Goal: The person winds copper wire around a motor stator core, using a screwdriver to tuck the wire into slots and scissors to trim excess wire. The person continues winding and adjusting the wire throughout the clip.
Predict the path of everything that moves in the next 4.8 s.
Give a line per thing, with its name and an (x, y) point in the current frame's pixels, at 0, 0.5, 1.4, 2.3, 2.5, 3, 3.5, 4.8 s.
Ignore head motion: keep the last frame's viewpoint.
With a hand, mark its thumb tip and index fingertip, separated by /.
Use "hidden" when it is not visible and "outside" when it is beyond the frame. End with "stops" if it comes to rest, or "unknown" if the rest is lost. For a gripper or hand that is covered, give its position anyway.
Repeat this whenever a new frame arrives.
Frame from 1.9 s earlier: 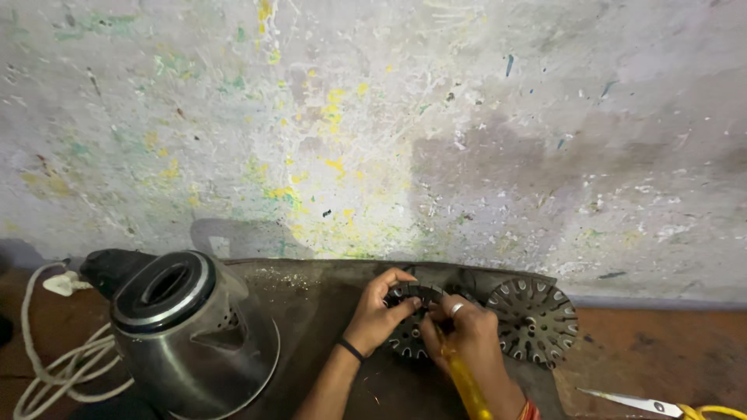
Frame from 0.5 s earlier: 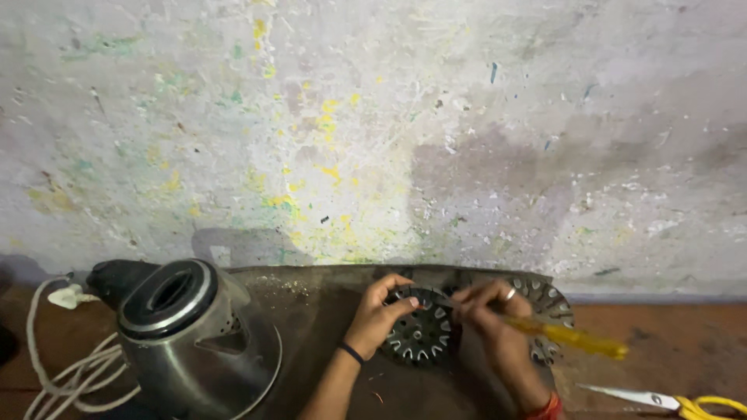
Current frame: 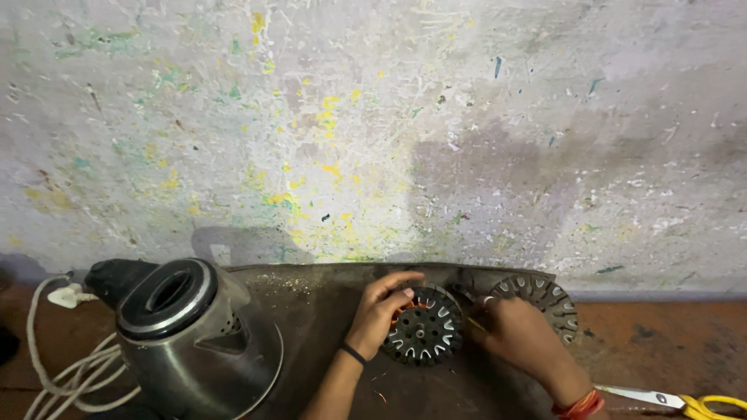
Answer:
yellow-handled screwdriver: (476, 325) (468, 297) stops
thin copper wire strand: hidden hidden hidden hidden hidden (422, 339) (420, 361) (413, 363)
left hand: (410, 292)/(421, 277) (423, 308)/(427, 284) (426, 305)/(429, 278) (436, 327)/(416, 343) (440, 390)/(417, 389) (427, 304)/(425, 332) (420, 295)/(418, 329) (417, 294)/(410, 294)
right hand: (469, 326)/(471, 312) (407, 359)/(416, 353) (451, 369)/(435, 363) (427, 342)/(438, 340) (442, 319)/(453, 322) (456, 293)/(452, 282) (446, 292)/(448, 278) (432, 301)/(439, 278)

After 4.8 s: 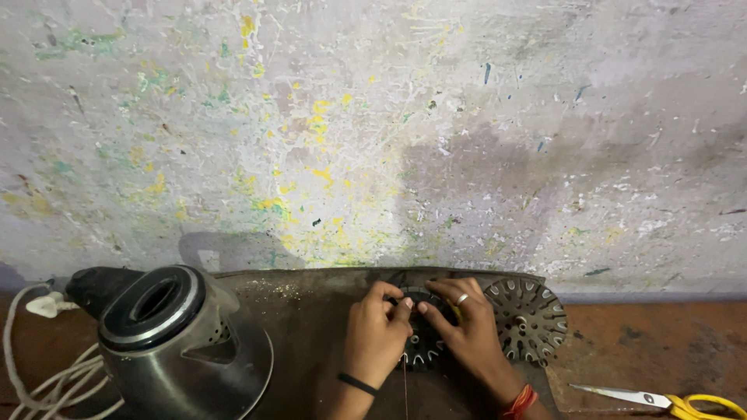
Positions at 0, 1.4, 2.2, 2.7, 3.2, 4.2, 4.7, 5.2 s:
thin copper wire strand: (405, 371) (391, 376) (384, 375) (386, 382) (404, 415) (371, 365) (389, 367) (416, 372)
left hand: (408, 300)/(401, 300) (400, 321)/(404, 317) (398, 339)/(404, 342) (403, 343)/(412, 345) (425, 404)/(432, 409) (383, 275)/(388, 298) (407, 298)/(404, 326) (415, 310)/(415, 334)
right hand: (423, 307)/(429, 284) (424, 319)/(418, 311) (423, 319)/(421, 309) (424, 311)/(422, 306) (427, 312)/(426, 304) (430, 320)/(424, 307) (439, 302)/(445, 290) (425, 312)/(432, 281)

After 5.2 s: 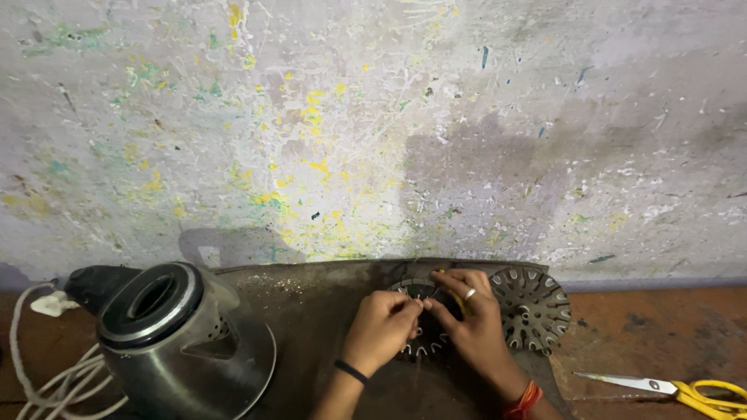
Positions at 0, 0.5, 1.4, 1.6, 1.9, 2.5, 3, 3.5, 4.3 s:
thin copper wire strand: (418, 364) (418, 370) (405, 375) (406, 375) (401, 375) (412, 394) (423, 391) (395, 393) (388, 395)
left hand: (417, 302)/(417, 326) (404, 278)/(416, 305) (415, 300)/(420, 320) (419, 299)/(419, 323) (416, 304)/(416, 329) (421, 324)/(414, 348) (424, 316)/(421, 335) (411, 316)/(418, 322) (396, 334)/(419, 341)
right hand: (426, 304)/(433, 273) (426, 297)/(430, 274) (445, 288)/(430, 287) (451, 285)/(430, 282) (438, 290)/(430, 301) (437, 294)/(428, 283) (427, 306)/(427, 281) (427, 307)/(427, 289) (432, 310)/(428, 296)

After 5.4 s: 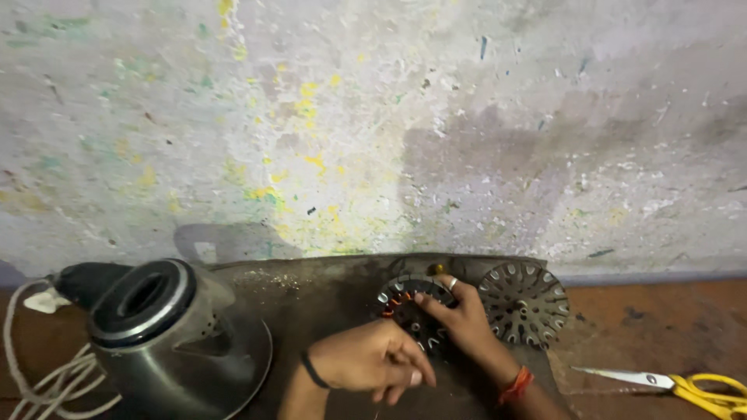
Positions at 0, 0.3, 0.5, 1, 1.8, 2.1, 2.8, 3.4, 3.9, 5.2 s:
thin copper wire strand: (378, 412) (384, 395) (388, 384) (396, 361) (405, 364) (406, 365) (407, 367) (403, 362) (396, 365) hidden
left hand: (414, 377)/(428, 387) (420, 362)/(434, 379) (398, 282)/(406, 315) (393, 271)/(404, 299) (411, 287)/(413, 320) (415, 289)/(414, 323) (414, 287)/(416, 325) (408, 289)/(411, 322) (408, 290)/(408, 319) (412, 328)/(419, 328)
right hand: (421, 299)/(421, 289) (419, 306)/(417, 283) (421, 317)/(413, 301) (435, 297)/(440, 285) (425, 296)/(428, 270) (435, 281)/(426, 272) (431, 282)/(420, 269) (425, 290)/(418, 295) (421, 298)/(425, 264) (426, 302)/(423, 273)

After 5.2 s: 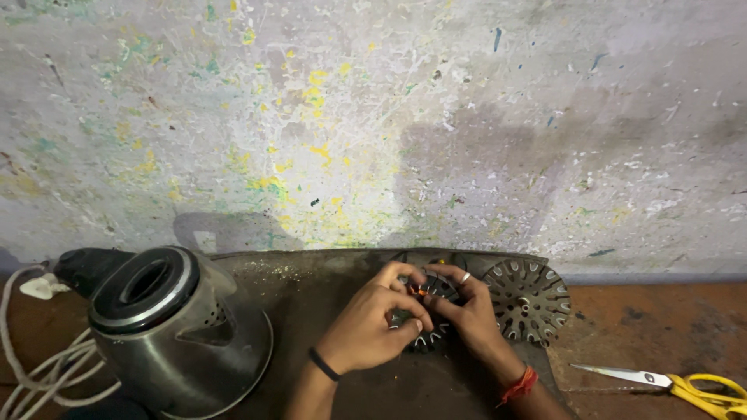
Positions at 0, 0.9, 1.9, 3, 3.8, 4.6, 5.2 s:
thin copper wire strand: hidden hidden hidden (397, 366) (390, 369) (390, 378) (388, 379)
left hand: (419, 324)/(426, 325) (428, 332)/(424, 347) (406, 332)/(407, 350) (420, 296)/(431, 260) (410, 274)/(406, 274) (411, 280)/(415, 264) (407, 283)/(413, 264)
right hand: (431, 299)/(428, 269) (425, 295)/(427, 269) (425, 318)/(418, 308) (437, 303)/(432, 295) (434, 295)/(440, 286) (436, 286)/(444, 275) (435, 292)/(434, 262)

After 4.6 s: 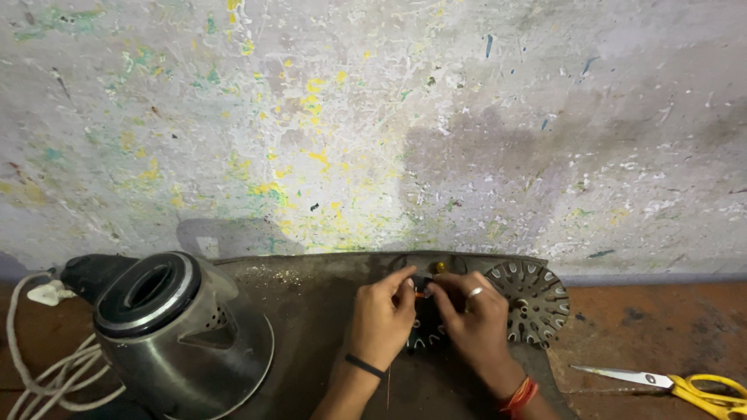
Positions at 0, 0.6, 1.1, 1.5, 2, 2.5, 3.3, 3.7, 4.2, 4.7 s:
thin copper wire strand: (389, 379) (387, 380) (388, 381) (389, 378) (392, 374) (394, 371) (360, 392) (359, 390) (378, 397) (398, 404)
left hand: (409, 281)/(412, 266) (404, 284)/(410, 266) (406, 289)/(408, 266) (407, 290)/(408, 291) (403, 294)/(408, 290) (417, 295)/(416, 261) (402, 333)/(413, 335) (410, 344)/(420, 354) (422, 349)/(431, 354) (422, 314)/(409, 331)
right hand: (433, 287)/(441, 276) (433, 293)/(432, 264) (425, 296)/(424, 273) (432, 289)/(431, 266) (434, 291)/(433, 275) (439, 288)/(439, 279) (431, 303)/(432, 289) (429, 298)/(426, 282) stops

